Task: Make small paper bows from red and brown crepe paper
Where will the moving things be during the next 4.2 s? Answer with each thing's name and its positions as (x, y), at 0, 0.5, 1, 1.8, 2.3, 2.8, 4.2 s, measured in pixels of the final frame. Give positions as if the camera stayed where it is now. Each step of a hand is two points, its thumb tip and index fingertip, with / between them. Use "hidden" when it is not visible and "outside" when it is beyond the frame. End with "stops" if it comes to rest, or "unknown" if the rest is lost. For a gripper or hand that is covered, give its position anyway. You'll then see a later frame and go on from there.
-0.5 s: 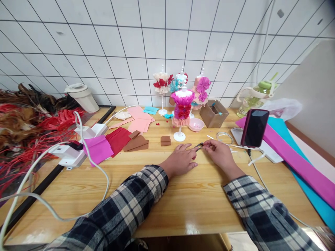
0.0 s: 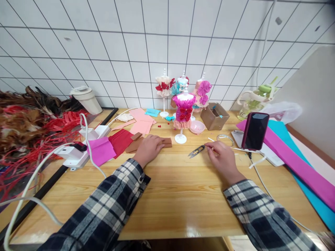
small brown crepe paper strip: (167, 142) (169, 148) (160, 151) (163, 158) (169, 152) (171, 146) (173, 147)
left hand: (167, 145)/(168, 141) (164, 149)/(166, 148) (154, 152)/(160, 145) (149, 142)/(146, 137) (168, 159)/(168, 148) (170, 156)/(169, 143) (174, 158)/(173, 158)
right hand: (208, 149)/(205, 147) (183, 161)/(180, 154) (166, 155)/(163, 154) (163, 172)/(165, 169) (176, 166)/(176, 165) (172, 159)/(173, 158) (178, 156)/(178, 157)

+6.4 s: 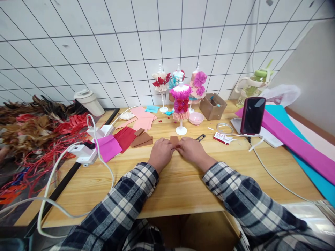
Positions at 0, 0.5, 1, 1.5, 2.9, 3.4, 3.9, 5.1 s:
small brown crepe paper strip: (174, 142) (174, 142) (174, 143) (175, 145) (175, 146) (176, 146) (176, 147) (174, 149)

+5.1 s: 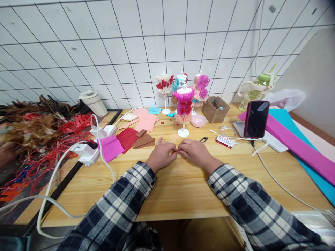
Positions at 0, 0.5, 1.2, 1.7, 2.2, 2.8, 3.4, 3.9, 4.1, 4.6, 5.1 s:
small black thread snips: (203, 140) (197, 144) (197, 144) (199, 138) stops
small brown crepe paper strip: (176, 151) (178, 149) (178, 150) (178, 144) (179, 142) (181, 143) (177, 139) (179, 141) (179, 143) (181, 153) (175, 148)
left hand: (176, 153)/(176, 154) (174, 152)/(174, 153) (174, 152)/(174, 153) (175, 148)/(174, 149) (177, 144)/(176, 145) (178, 147)/(179, 147) (176, 142)/(175, 142) (177, 143)/(176, 143) (177, 145)/(177, 145) (178, 154)/(181, 157) (174, 148)/(174, 149)
right hand: (179, 151)/(179, 151) (197, 140)/(194, 138) (204, 142)/(202, 142) (203, 134)/(202, 134) (177, 144)/(185, 140) (179, 145)/(184, 141) (183, 142)/(181, 141) (177, 147)/(177, 145) (178, 146)/(179, 147) (183, 152)/(183, 153) (177, 148)/(179, 149)

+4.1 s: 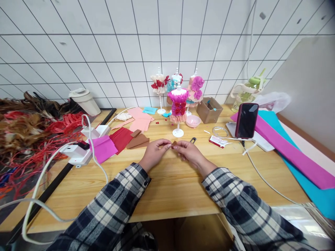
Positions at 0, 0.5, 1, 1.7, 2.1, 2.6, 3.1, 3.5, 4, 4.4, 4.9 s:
small brown crepe paper strip: (174, 144) (175, 154) (170, 149) (175, 150) (174, 154) (173, 152) (173, 148) (174, 150) (174, 148) (176, 150) (176, 153)
left hand: (171, 146)/(171, 146) (172, 155)/(175, 158) (168, 149)/(169, 150) (173, 151)/(175, 151) (174, 157)/(174, 158) (173, 155)/(172, 156) (170, 151)/(171, 152) (172, 151)/(172, 152) (175, 151)/(173, 153) (176, 153)/(174, 154) (177, 155)/(175, 155)
right hand: (172, 148)/(173, 148) (177, 153)/(177, 154) (171, 149)/(173, 150) (174, 149)/(175, 150) (177, 153)/(176, 155) (176, 152)/(177, 154) (176, 147)/(176, 140) (175, 148)/(176, 149) (176, 149)/(174, 147) (174, 155)/(171, 147) (175, 154)/(177, 154)

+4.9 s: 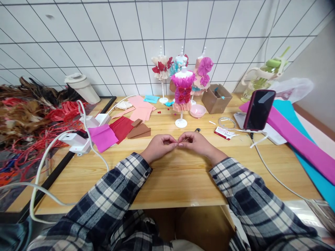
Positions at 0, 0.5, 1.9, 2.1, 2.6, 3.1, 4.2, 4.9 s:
right hand: (177, 145)/(178, 144) (178, 143)/(176, 138) (177, 145)/(177, 147) (177, 143)/(176, 146) (176, 142)/(177, 144) (178, 143)/(178, 142) (180, 142)/(176, 130) (179, 144)/(175, 135)

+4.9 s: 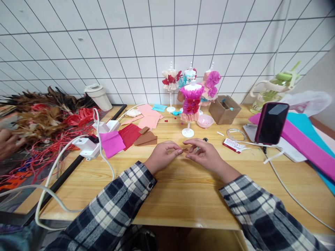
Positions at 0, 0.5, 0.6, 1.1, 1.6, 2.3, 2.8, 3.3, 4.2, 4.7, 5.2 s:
small black thread snips: (199, 149) (199, 149) (199, 149) (199, 149) (198, 149) (185, 147) (182, 149) (183, 148) (184, 149) (199, 150) (194, 148)
small brown crepe paper strip: (185, 148) (184, 152) (185, 151) (184, 149) (174, 143) (180, 146) (179, 148) (180, 149) (181, 149) stops
left hand: (182, 151)/(182, 152) (183, 153)/(183, 152) (184, 154)/(184, 150) (182, 151)/(184, 151) (176, 144)/(175, 144) (181, 148)/(180, 147) (181, 150)/(181, 150) (182, 150)/(181, 150) (183, 150)/(182, 150) (184, 148)/(184, 149) (181, 144)/(183, 144)
right hand: (186, 155)/(182, 145) (186, 153)/(184, 151) (186, 152)/(185, 150) (185, 150)/(185, 148) (204, 149)/(198, 147) (186, 148)/(187, 149) (183, 150)/(186, 150) (183, 150)/(187, 152) (183, 150)/(188, 153) (188, 149)/(184, 145) (187, 149)/(185, 149)

